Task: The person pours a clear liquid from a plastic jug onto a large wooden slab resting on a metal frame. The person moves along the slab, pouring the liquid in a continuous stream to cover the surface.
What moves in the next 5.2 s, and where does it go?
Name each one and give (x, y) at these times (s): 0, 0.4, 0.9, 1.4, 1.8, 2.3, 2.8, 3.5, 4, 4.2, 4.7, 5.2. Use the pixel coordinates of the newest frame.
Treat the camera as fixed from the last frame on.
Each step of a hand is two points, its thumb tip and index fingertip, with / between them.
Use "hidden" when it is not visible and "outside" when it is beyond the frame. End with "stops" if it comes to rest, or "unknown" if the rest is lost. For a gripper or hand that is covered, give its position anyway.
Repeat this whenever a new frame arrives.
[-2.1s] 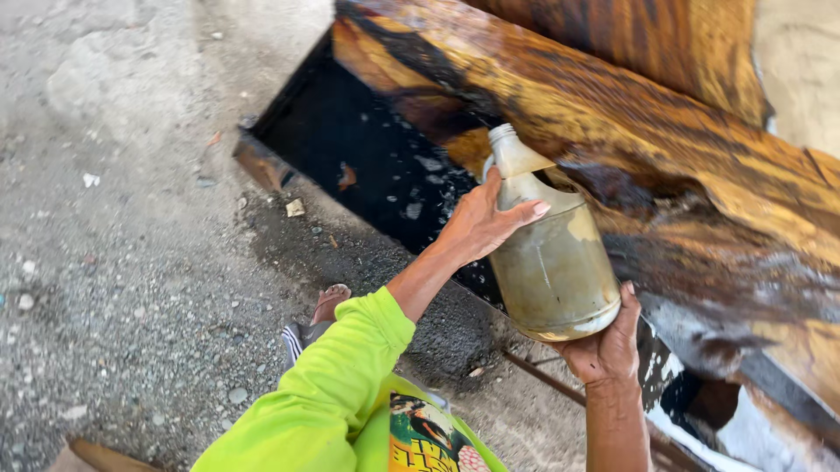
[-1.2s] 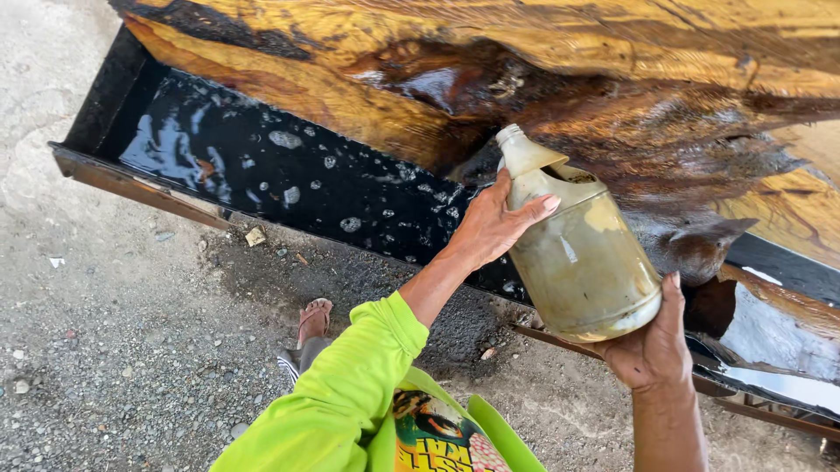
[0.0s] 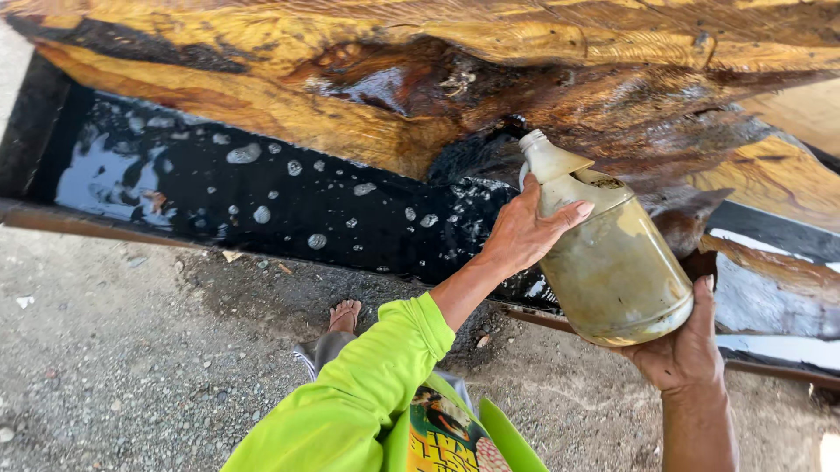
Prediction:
translucent plastic jug: (608, 252) (704, 272) (746, 290) (830, 294) outside outside outside outside outside outside outside outside
left hand: (590, 209)/(546, 181) (690, 232)/(628, 200) (733, 251)/(667, 213) (816, 245)/(732, 214) outside/(787, 200) outside/(785, 209) outside/(790, 222) outside/(780, 228) outside outside outside outside
right hand: (708, 279)/(645, 261) outside/(756, 289) outside/(784, 298) outside outside outside outside outside outside outside outside outside

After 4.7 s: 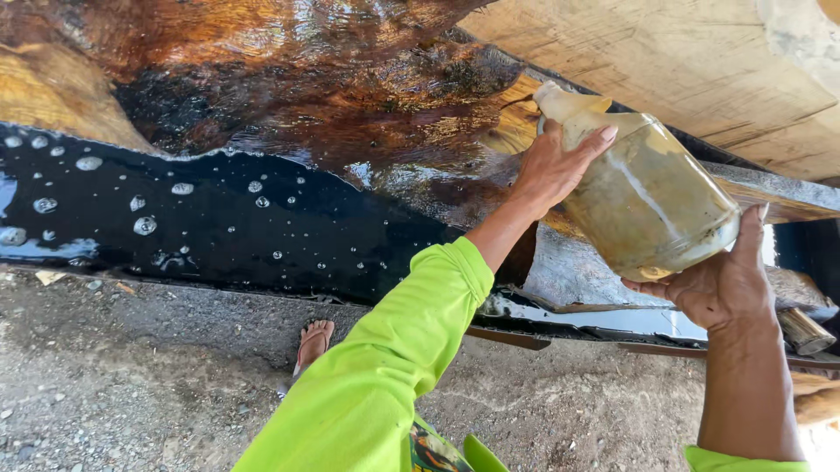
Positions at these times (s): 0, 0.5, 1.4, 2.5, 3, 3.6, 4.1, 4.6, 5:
translucent plastic jug: (643, 190) (624, 174) (611, 200) (648, 157) (663, 167) (683, 181) (698, 188) (713, 202) (713, 218)
left hand: (613, 132)/(570, 119) (596, 122)/(556, 117) (584, 142)/(559, 130) (605, 99)/(564, 100) (619, 112)/(580, 116) (641, 127)/(611, 130) (650, 136)/(628, 138) (664, 149)/(636, 167) (652, 168)/(637, 169)
right hand: (768, 205)/(674, 188) (743, 182)/(659, 175) (710, 242)/(654, 223) (785, 158)/(704, 163) (797, 167)/(726, 170) (812, 180)/(749, 187) (817, 184)/(781, 193) (833, 198)/(798, 221) (820, 228)/(790, 244)

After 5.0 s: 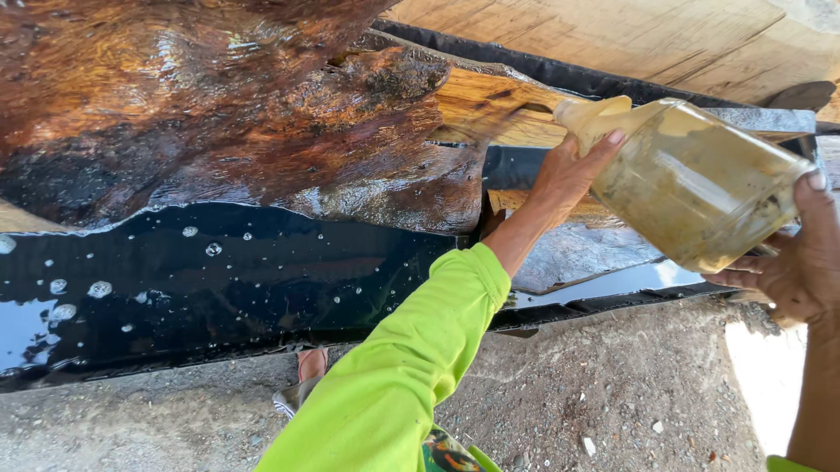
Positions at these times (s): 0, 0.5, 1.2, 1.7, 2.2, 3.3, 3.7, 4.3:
translucent plastic jug: (688, 180) (529, 267) (386, 273) (320, 265) (299, 267) (291, 259) (281, 256) (262, 253)
left hand: (618, 137)/(604, 136) (489, 243)/(471, 221) (337, 260)/(317, 263) (284, 250)/(258, 257) (257, 255)/(235, 259) (208, 271)/(192, 285) (218, 265)/(217, 260) (203, 236)/(199, 234)
right hand: (799, 180)/(770, 192) (603, 281)/(588, 268) (441, 262)/(453, 234) (374, 219)/(378, 240) (348, 222)/(351, 237) (335, 223)/(351, 232) (332, 218)/(347, 243) (324, 237)/(337, 249)

